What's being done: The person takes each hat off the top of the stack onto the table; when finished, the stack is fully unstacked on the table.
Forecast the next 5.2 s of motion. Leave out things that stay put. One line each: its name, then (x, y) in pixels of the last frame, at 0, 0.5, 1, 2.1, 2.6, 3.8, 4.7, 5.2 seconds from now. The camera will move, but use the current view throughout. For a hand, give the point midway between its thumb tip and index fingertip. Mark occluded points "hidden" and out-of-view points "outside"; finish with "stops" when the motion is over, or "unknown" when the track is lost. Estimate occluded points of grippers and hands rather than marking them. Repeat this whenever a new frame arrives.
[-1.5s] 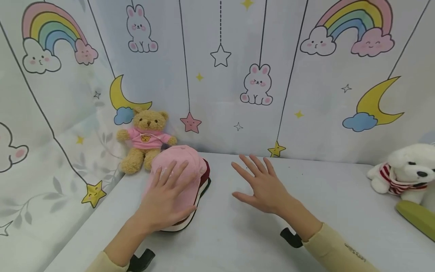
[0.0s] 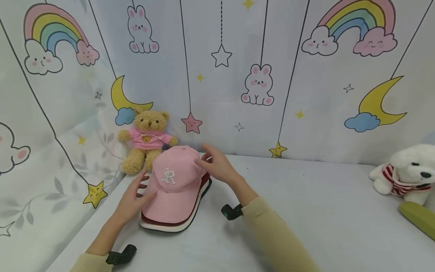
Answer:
pink baseball cap: (174, 184) (173, 183) (174, 184) (180, 171) (193, 161) (238, 167) (240, 183) (239, 186)
left hand: (151, 179) (152, 186) (152, 186) (158, 175) (172, 164) (220, 167) (224, 185) (222, 191)
right hand: (198, 154) (194, 161) (193, 160) (199, 145) (214, 134) (261, 143) (259, 161) (258, 164)

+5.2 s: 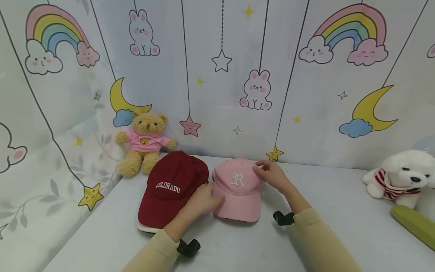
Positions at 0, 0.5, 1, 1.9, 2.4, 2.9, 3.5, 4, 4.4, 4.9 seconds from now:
pink baseball cap: (237, 189) (236, 189) (236, 189) (236, 187) (235, 184) (232, 179) (232, 178) (233, 175) stops
left hand: (221, 193) (218, 189) (205, 191) (159, 188) (152, 188) (147, 190) (148, 195) stops
right hand: (256, 167) (254, 166) (244, 193) (240, 211) (239, 206) (235, 200) (235, 197) (236, 193) (236, 191) (236, 189)

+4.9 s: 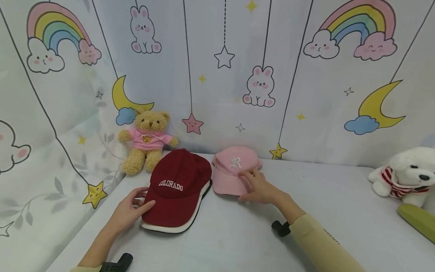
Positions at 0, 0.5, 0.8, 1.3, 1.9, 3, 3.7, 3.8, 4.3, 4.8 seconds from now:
dark red Colorado cap: (175, 187) (175, 187) (175, 187) (175, 187) (175, 187) (177, 176) (195, 163) (201, 162) (230, 160) (256, 157)
left hand: (152, 196) (152, 196) (152, 197) (152, 197) (151, 198) (155, 187) (175, 174) (180, 173) (210, 170) (238, 166)
right hand: (239, 187) (235, 180) (232, 182) (212, 172) (193, 165) (195, 152) (212, 139) (217, 138) (247, 137) (273, 133)

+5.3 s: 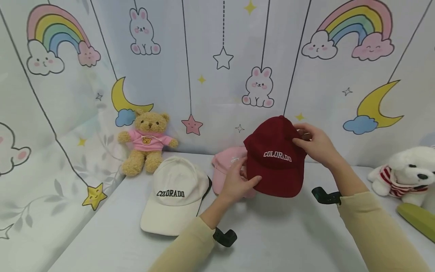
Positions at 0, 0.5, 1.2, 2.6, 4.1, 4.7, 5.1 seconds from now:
dark red Colorado cap: (276, 157) (290, 164) (291, 179) (286, 184) (284, 180) (283, 176) (283, 175)
left hand: (258, 168) (272, 175) (276, 190) (272, 189) (250, 189) (243, 193) (239, 194)
right hand: (294, 133) (308, 141) (307, 158) (299, 162) (290, 176) (289, 173) (288, 172)

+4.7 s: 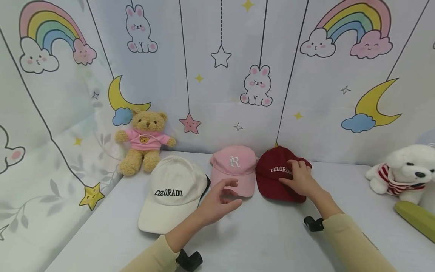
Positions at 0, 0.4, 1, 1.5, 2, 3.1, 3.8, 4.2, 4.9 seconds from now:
left hand: (241, 192) (237, 194) (214, 194) (186, 195) (159, 190) (150, 201) (150, 201) (150, 198) (151, 195)
right hand: (287, 172) (286, 171) (263, 162) (228, 163) (203, 165) (192, 178) (192, 179) (193, 176) (195, 169)

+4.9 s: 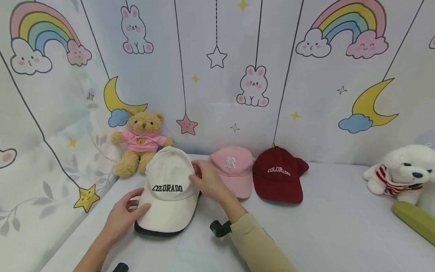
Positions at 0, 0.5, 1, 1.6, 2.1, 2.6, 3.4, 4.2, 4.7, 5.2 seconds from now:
white Colorado cap: (169, 190) (174, 184) (182, 177) (212, 168) (242, 164) (278, 165) (323, 177) (346, 191) (344, 195) (343, 196)
left hand: (147, 197) (150, 193) (159, 187) (190, 178) (220, 173) (256, 173) (300, 184) (325, 203) stops
right hand: (191, 170) (195, 163) (204, 157) (235, 149) (266, 145) (304, 145) (353, 157) (375, 172) (373, 178) (369, 175)

